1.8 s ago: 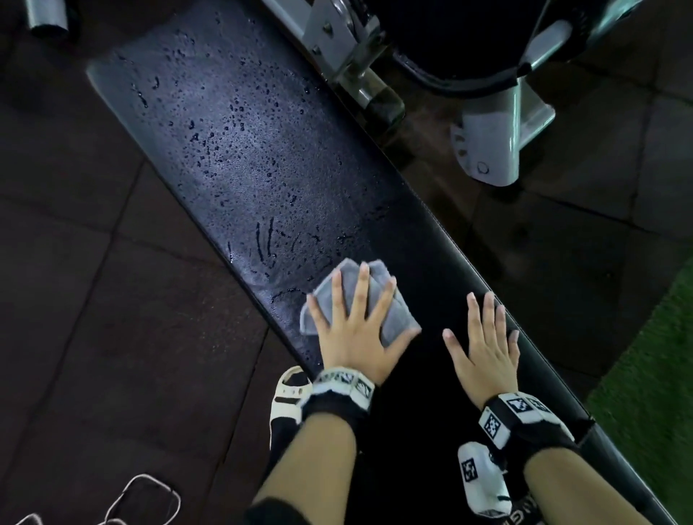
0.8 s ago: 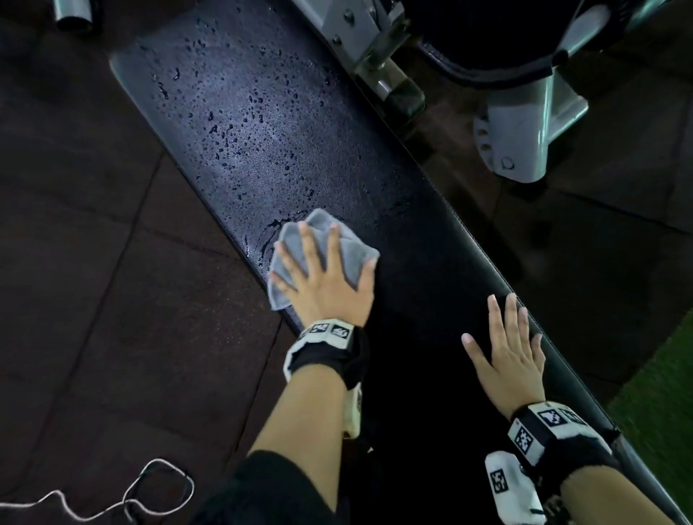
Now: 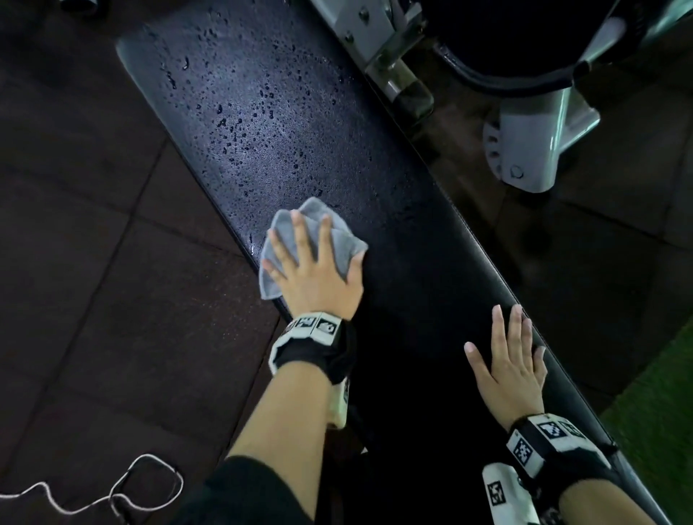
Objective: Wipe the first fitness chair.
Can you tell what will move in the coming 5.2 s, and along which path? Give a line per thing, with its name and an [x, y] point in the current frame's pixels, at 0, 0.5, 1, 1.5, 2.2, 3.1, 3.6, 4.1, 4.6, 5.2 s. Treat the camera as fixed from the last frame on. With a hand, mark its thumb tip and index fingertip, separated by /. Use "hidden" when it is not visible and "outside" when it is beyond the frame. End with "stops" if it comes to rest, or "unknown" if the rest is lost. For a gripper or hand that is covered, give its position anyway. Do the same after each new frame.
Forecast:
grey cleaning cloth: [311, 247] [329, 348] [305, 307] [263, 246] [269, 159] [291, 167] [237, 177] [313, 234] [319, 226] [314, 245]
left hand: [360, 254]/[323, 221] [367, 347]/[297, 322] [344, 315]/[283, 288] [295, 242]/[238, 220] [318, 160]/[284, 125] [337, 183]/[318, 142] [275, 190]/[248, 158] [359, 253]/[341, 219] [366, 244]/[335, 193] [259, 183]/[251, 157]
right hand: [471, 348]/[496, 308] [470, 348]/[496, 308] [466, 344]/[498, 305] [415, 287]/[485, 267] [409, 285]/[480, 263] [411, 284]/[482, 260] [412, 282]/[483, 259] [415, 283]/[487, 260] [418, 285]/[489, 264] [290, 262]/[289, 222]

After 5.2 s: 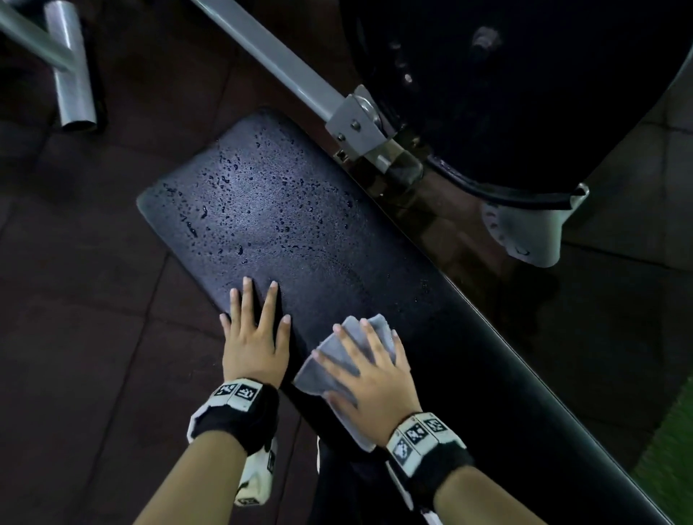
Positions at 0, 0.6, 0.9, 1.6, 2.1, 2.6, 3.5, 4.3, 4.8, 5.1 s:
grey cleaning cloth: [349, 373] [378, 274] [437, 331] [439, 312] [391, 277] [477, 337] [437, 283] [439, 304] [370, 277] [344, 299]
left hand: [288, 318]/[274, 287] [286, 319]/[271, 288] [286, 318]/[270, 286] [286, 318]/[271, 287] [295, 319]/[274, 289] [299, 317]/[274, 288] [299, 319]/[274, 287] [299, 318]/[277, 288] [232, 255]/[222, 231] [211, 223]/[199, 200]
right hand: [329, 396]/[321, 352] [361, 281]/[350, 253] [418, 334]/[412, 305] [417, 315]/[417, 284] [371, 280]/[370, 249] [467, 310]/[462, 295] [427, 256]/[431, 265] [431, 290]/[440, 263] [338, 294]/[346, 258] [323, 314]/[315, 287]

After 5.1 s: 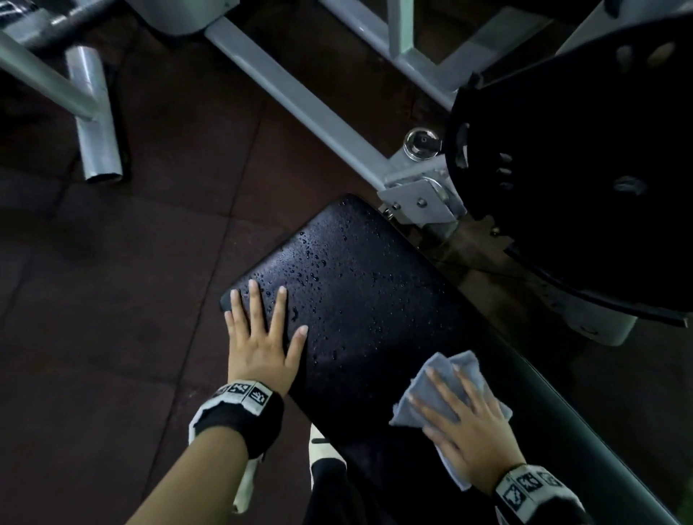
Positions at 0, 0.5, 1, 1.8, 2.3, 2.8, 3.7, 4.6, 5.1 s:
grey cleaning cloth: [448, 407] [422, 301] [411, 384] [402, 358] [480, 342] [434, 292] [394, 336] [370, 362] [324, 383]
left hand: [303, 326]/[280, 293] [303, 325]/[279, 292] [303, 324]/[280, 291] [302, 326]/[281, 291] [303, 324]/[282, 292] [303, 324]/[279, 291] [316, 335]/[289, 302] [426, 394]/[391, 342] [377, 411]/[336, 371]
right hand: [428, 424]/[411, 389] [407, 303]/[399, 273] [390, 401]/[376, 366] [375, 371]/[359, 339] [464, 335]/[463, 298] [426, 278]/[424, 247] [373, 372]/[351, 330] [456, 352]/[449, 320] [454, 355]/[448, 321]

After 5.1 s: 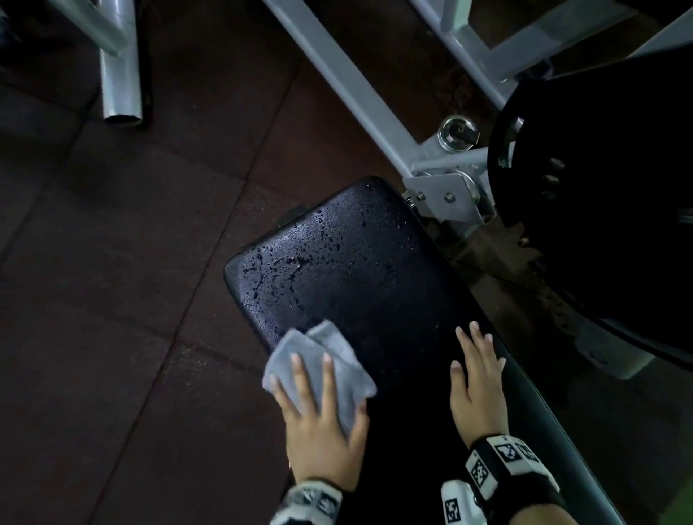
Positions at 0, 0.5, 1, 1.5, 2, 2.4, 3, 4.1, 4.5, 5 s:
grey cleaning cloth: [318, 370] [292, 302] [360, 365] [283, 349] [247, 291] [257, 301] [236, 263] [281, 296] [303, 260] [311, 306]
left hand: [368, 407]/[333, 360] [341, 323]/[307, 285] [407, 398]/[387, 349] [329, 366]/[272, 337] [280, 297]/[218, 286] [290, 307]/[230, 293] [281, 264]/[236, 241] [314, 332]/[296, 289] [345, 293]/[324, 255] [251, 285]/[245, 255]
right hand: [456, 363]/[456, 328] [461, 366]/[456, 330] [462, 364]/[457, 328] [459, 364]/[456, 329] [456, 365]/[457, 329] [455, 362]/[457, 330] [452, 361]/[455, 327] [456, 363]/[455, 328] [458, 367]/[456, 331] [285, 321]/[289, 273]

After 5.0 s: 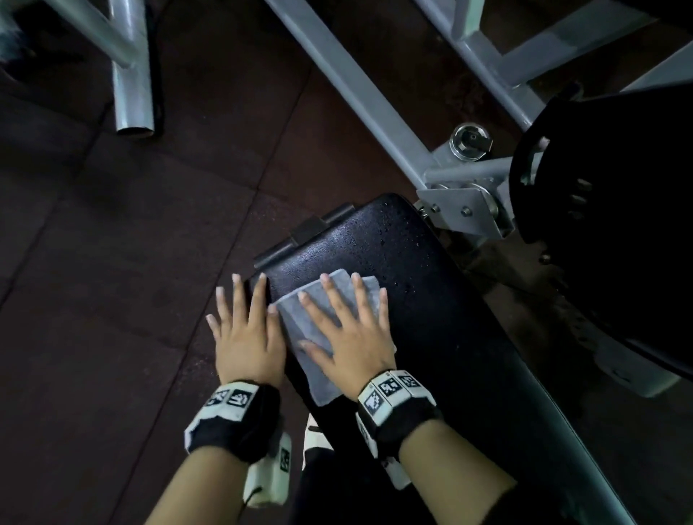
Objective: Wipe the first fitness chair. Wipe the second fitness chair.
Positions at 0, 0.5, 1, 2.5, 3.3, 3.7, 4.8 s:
grey cleaning cloth: [330, 327] [402, 235] [343, 248] [469, 305] [387, 215] [277, 288] hidden
left hand: [270, 306]/[263, 275] [284, 310]/[260, 273] [284, 312]/[260, 275] [305, 314]/[263, 274] [302, 333]/[242, 292] [296, 341]/[238, 300] unknown
right hand: [304, 343]/[308, 293] [392, 228]/[395, 199] [327, 251]/[321, 221] [464, 278]/[463, 279] [370, 195]/[372, 190] [241, 282]/[249, 270] unknown

